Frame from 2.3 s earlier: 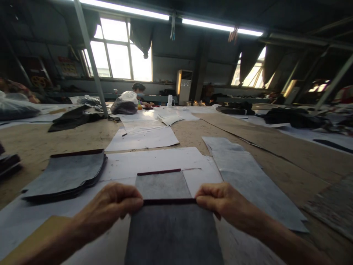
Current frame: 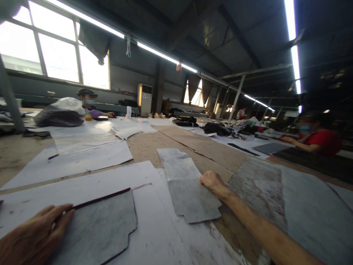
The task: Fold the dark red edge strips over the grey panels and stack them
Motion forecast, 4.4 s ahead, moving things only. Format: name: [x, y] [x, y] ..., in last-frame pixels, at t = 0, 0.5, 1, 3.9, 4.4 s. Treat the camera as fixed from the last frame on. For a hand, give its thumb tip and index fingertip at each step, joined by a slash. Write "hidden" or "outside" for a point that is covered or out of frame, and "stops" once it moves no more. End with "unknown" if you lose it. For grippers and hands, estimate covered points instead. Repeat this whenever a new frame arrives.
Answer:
grey panel with dark red edge strip: [192, 191] [185, 184] [187, 181] outside outside
right hand: [199, 175]/[202, 173] [193, 203]/[190, 196] [193, 194]/[197, 205] outside outside

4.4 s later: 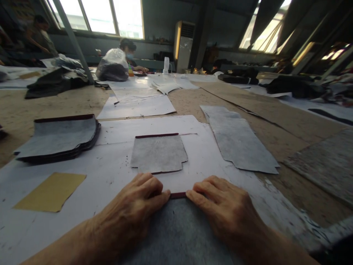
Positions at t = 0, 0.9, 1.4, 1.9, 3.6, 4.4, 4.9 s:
grey panel with dark red edge strip: [178, 234] [166, 235] [158, 231] [158, 227] [164, 224] [174, 229] [181, 224]
left hand: [156, 198]/[176, 197] [154, 202]/[170, 200] [137, 204]/[158, 197] [128, 203]/[147, 201] unknown
right hand: [200, 198]/[188, 197] [182, 204]/[171, 203] [176, 206]/[162, 196] [163, 209]/[150, 201] [168, 213]/[135, 196] [235, 214]/[216, 205] [229, 212]/[209, 198]

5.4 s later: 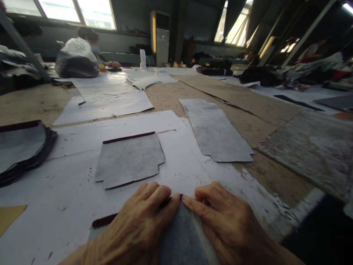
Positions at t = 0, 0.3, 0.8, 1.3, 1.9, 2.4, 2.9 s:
grey panel with dark red edge strip: [152, 241] [151, 242] [152, 249] [147, 209] [137, 163] [138, 159] [132, 161]
left hand: [163, 221]/[182, 204] [161, 226]/[185, 203] [144, 218]/[156, 198] [111, 199]/[113, 211] [106, 140]/[112, 140] [105, 139]/[112, 140] [105, 139]/[107, 135]
right hand: [207, 209]/[184, 199] [210, 198]/[193, 192] [194, 196]/[182, 194] unknown

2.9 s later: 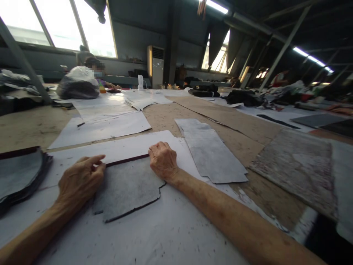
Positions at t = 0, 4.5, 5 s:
grey panel with dark red edge strip: [213, 156] [230, 167] [236, 172]
left hand: [105, 163]/[106, 158] [231, 186]/[244, 179] unknown
right hand: [149, 153]/[152, 151] [233, 131]/[231, 129] unknown

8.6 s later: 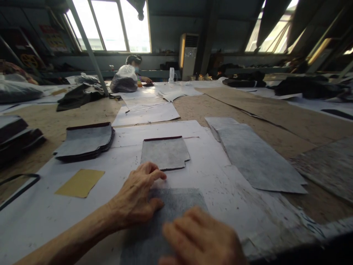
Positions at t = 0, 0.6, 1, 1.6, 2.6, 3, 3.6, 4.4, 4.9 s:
grey panel with dark red edge strip: [165, 230] [172, 230] [170, 230] [164, 233] [158, 228] [158, 226] [159, 221] [160, 217] [162, 221]
left hand: [157, 199]/[166, 183] [156, 195]/[169, 193] [154, 202]/[171, 198] [154, 202]/[168, 201] [140, 200]/[153, 197] [127, 197]/[143, 193] [120, 201]/[140, 196] [120, 203]/[134, 206] [121, 196]/[129, 199]

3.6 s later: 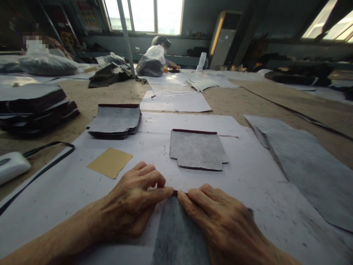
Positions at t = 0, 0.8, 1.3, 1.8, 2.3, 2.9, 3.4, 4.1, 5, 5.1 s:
grey panel with dark red edge strip: [201, 236] [204, 231] [212, 241] [218, 237] [212, 228] [213, 225] [207, 227] [212, 231] [209, 227] [212, 227]
left hand: [153, 196]/[175, 196] [154, 199]/[168, 206] [155, 191]/[163, 196] [210, 200]/[223, 192] [237, 204]/[250, 212] [229, 213]/[255, 217] [220, 226]/[256, 213] [228, 206]/[236, 210] [235, 228]/[249, 236] [234, 222]/[254, 223]
right hand: [199, 214]/[179, 198] [202, 218]/[172, 192] [253, 214]/[235, 205] [292, 250]/[265, 225] [282, 245]/[252, 218] [284, 244]/[253, 217] [291, 236]/[267, 213] [265, 219]/[250, 219] [286, 212]/[269, 212] [292, 237]/[264, 221]

